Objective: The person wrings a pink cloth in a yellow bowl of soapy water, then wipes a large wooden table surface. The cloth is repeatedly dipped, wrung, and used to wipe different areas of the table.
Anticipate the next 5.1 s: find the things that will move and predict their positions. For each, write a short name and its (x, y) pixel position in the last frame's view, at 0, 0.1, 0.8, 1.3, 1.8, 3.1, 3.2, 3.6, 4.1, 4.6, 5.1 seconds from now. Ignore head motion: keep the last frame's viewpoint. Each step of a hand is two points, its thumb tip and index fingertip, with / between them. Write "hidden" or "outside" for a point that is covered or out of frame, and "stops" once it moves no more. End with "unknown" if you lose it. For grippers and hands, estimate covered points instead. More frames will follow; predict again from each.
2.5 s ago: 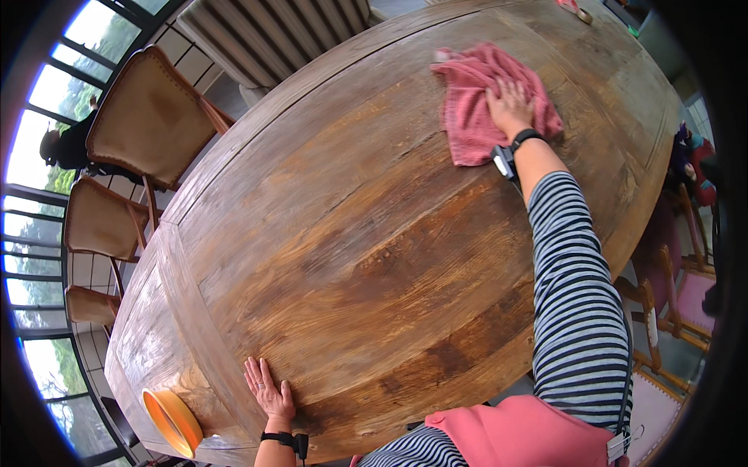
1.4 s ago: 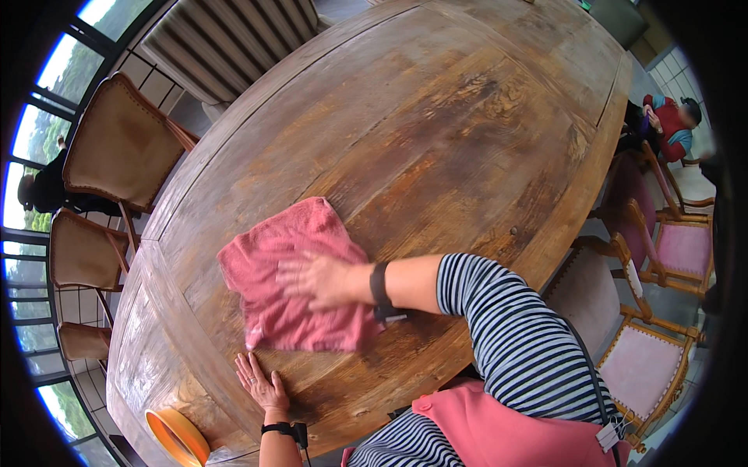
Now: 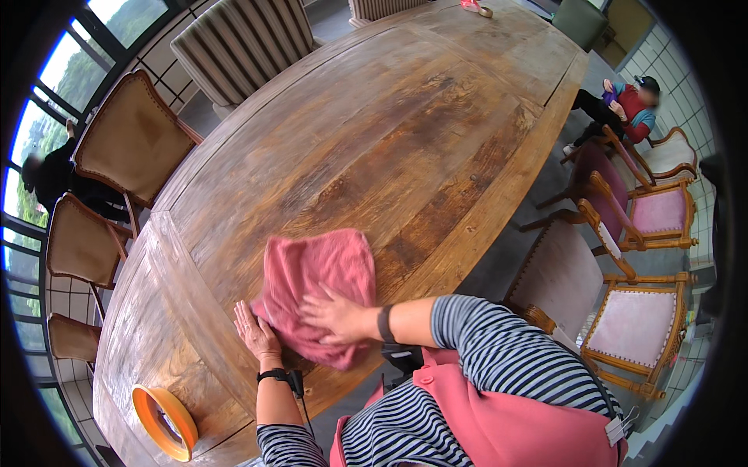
pink cloth: (318, 292) (326, 295) (451, 128) (444, 128) (287, 274) (492, 119) (493, 119) (469, 180) (428, 242) (424, 243) (440, 275)
left hand: (260, 316)/(242, 301) (260, 316)/(243, 301) (256, 327)/(239, 311) (262, 326)/(242, 308) (259, 318)/(241, 304) (247, 332)/(231, 317) (247, 332)/(231, 317) (252, 324)/(235, 309) (260, 304)/(240, 294) (384, 297)/(372, 280) (441, 273)/(462, 258)
right hand: (324, 333)/(305, 311) (343, 326)/(323, 306) (457, 122)/(463, 112) (426, 138)/(436, 122) (285, 308)/(276, 301) (492, 120)/(500, 110) (491, 123)/(499, 112) (462, 207)/(469, 188) (421, 282)/(418, 257) (466, 228)/(480, 202) (483, 302)/(467, 296)

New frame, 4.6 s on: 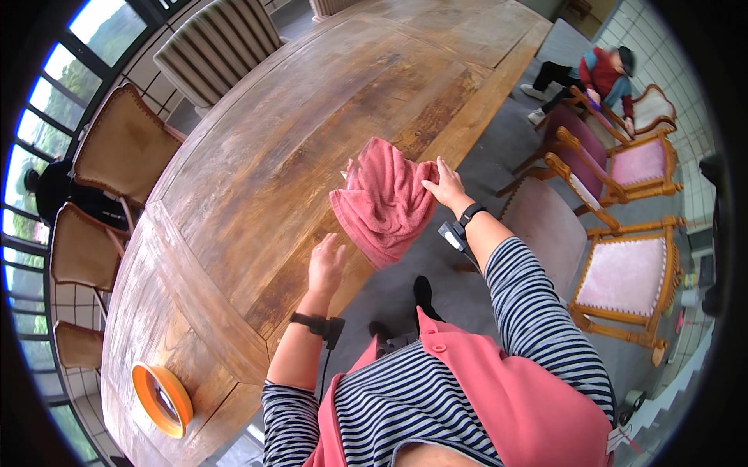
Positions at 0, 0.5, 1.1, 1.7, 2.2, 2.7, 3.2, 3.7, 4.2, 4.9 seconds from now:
pink cloth: (383, 201) (386, 216) (339, 121) (314, 226) (281, 217) (227, 186) (206, 171) (177, 211) (177, 231) (260, 268)
left hand: (345, 248)/(335, 235) (392, 218)/(408, 201) (255, 116)/(249, 110) (302, 280)/(287, 266) (303, 207)/(272, 200) (239, 170)/(216, 170) (215, 155)/(196, 157) (181, 201)/(165, 210) (190, 218)/(174, 225) (299, 269)/(267, 264)
right hand: (421, 183)/(433, 158) (430, 237)/(412, 231) (399, 96)/(405, 76) (419, 176)/(415, 159) (418, 168)/(419, 146) (430, 169)/(427, 146) (436, 168)/(434, 147) unknown

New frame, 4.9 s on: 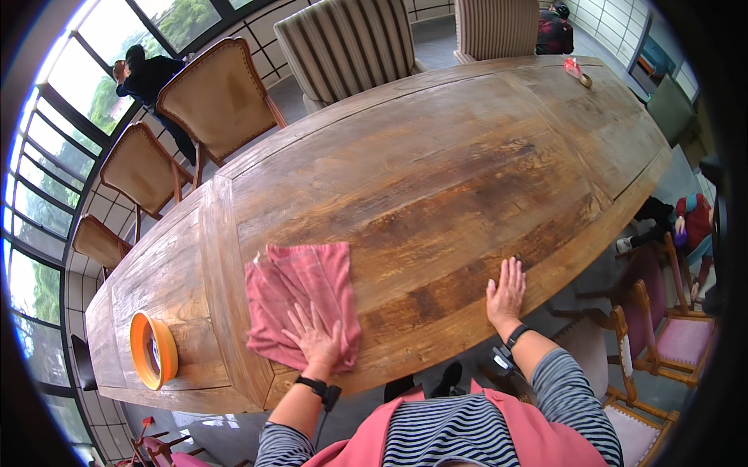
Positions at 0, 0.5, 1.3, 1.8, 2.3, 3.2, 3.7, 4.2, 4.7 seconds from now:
pink cloth: (302, 304) (316, 312) (319, 297) (298, 221) (306, 143) (259, 168) (406, 98) (302, 147) (368, 132)
left hand: (339, 323)/(310, 303) (351, 333)/(321, 312) (357, 284)/(319, 274) (315, 200)/(296, 195) (324, 123)/(315, 121) (285, 151)/(273, 148) (440, 105)/(437, 95) (304, 159)/(292, 151) (401, 142)/(396, 126)
right hand: (492, 282)/(507, 260) (482, 279)/(501, 257) (479, 245)/(485, 220) (455, 174)/(458, 152) (458, 182)/(459, 154) (458, 185)/(459, 153) (457, 187)/(459, 155) (457, 181)/(459, 153) (466, 166)/(466, 147)

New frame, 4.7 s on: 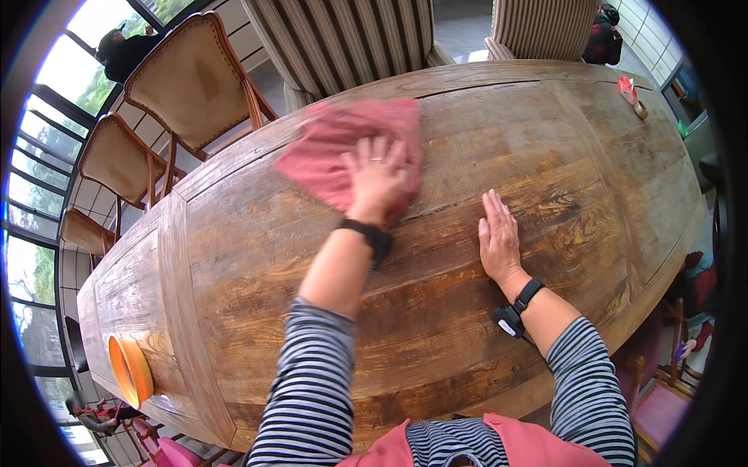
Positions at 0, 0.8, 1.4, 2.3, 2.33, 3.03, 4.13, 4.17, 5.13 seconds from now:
pink cloth: (354, 152) (392, 283) (358, 318) (395, 397) (395, 401) (323, 429) (375, 397) (372, 402) (368, 385)
left hand: (399, 170)/(394, 144) (307, 317)/(330, 296) (283, 364)/(284, 353) (351, 366)/(376, 354) (344, 368)/(370, 354) (182, 351)/(162, 315) (317, 441)/(317, 402) (313, 436)/(307, 397) (303, 438)/(306, 429)
right hand: (484, 222)/(490, 194) (416, 308)/(414, 266) (409, 376)/(392, 354) outside/(416, 438) outside/(420, 437) (511, 446)/(497, 414) (460, 421)/(451, 415) (461, 419)/(452, 412) (462, 413)/(464, 390)

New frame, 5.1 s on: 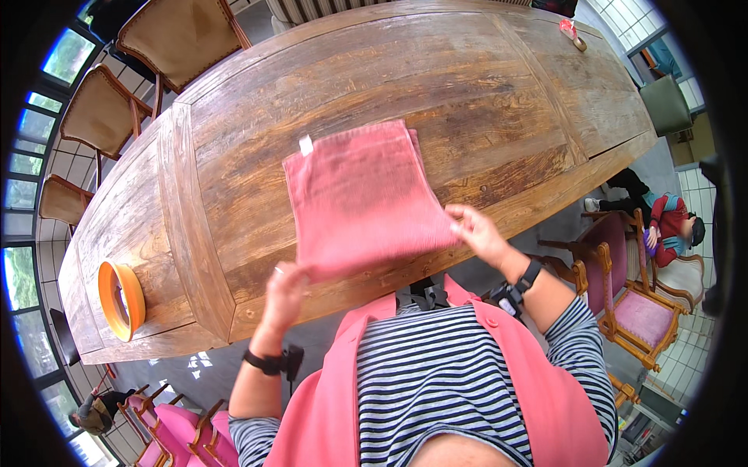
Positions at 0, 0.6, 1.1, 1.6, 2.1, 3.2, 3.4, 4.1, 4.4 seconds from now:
pink cloth: (365, 201) (357, 170) (360, 170) (477, 153) (440, 111) (368, 45) (432, 23) (507, 48) (538, 93)
left hand: (308, 277)/(311, 265) (269, 199)/(253, 178) (305, 226)/(285, 203) (328, 216)/(304, 193) (371, 156)/(342, 143) (375, 170)/(341, 150) (370, 171)/(337, 151) (361, 168)/(328, 152) (358, 164)/(327, 148)
right hand: (449, 230)/(446, 211) (415, 167)/(413, 128) (349, 201)/(338, 171) (447, 159)/(465, 142) (427, 120)/(423, 98) (356, 52)/(347, 41) (425, 20)/(424, 15) (500, 47)/(508, 38) (530, 97)/(539, 84)

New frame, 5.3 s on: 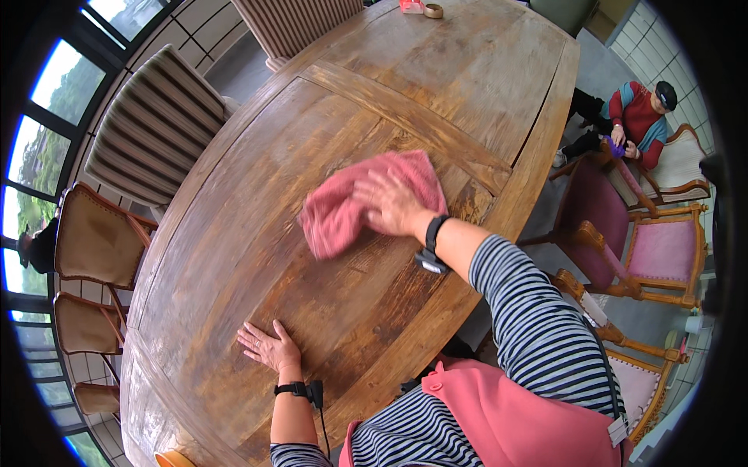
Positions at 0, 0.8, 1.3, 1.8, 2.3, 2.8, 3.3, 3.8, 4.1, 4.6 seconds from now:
pink cloth: (372, 201) (490, 181) (386, 326) (364, 358) (320, 408) (288, 440) (278, 444) (264, 447) (253, 435) (232, 447)
left hand: (274, 322)/(244, 324) (270, 324)/(240, 326) (290, 394)/(280, 377) outside outside outside outside outside outside outside
right hand: (368, 217)/(355, 194) (478, 198)/(486, 182) (389, 362)/(376, 341) (393, 383)/(364, 375) unknown

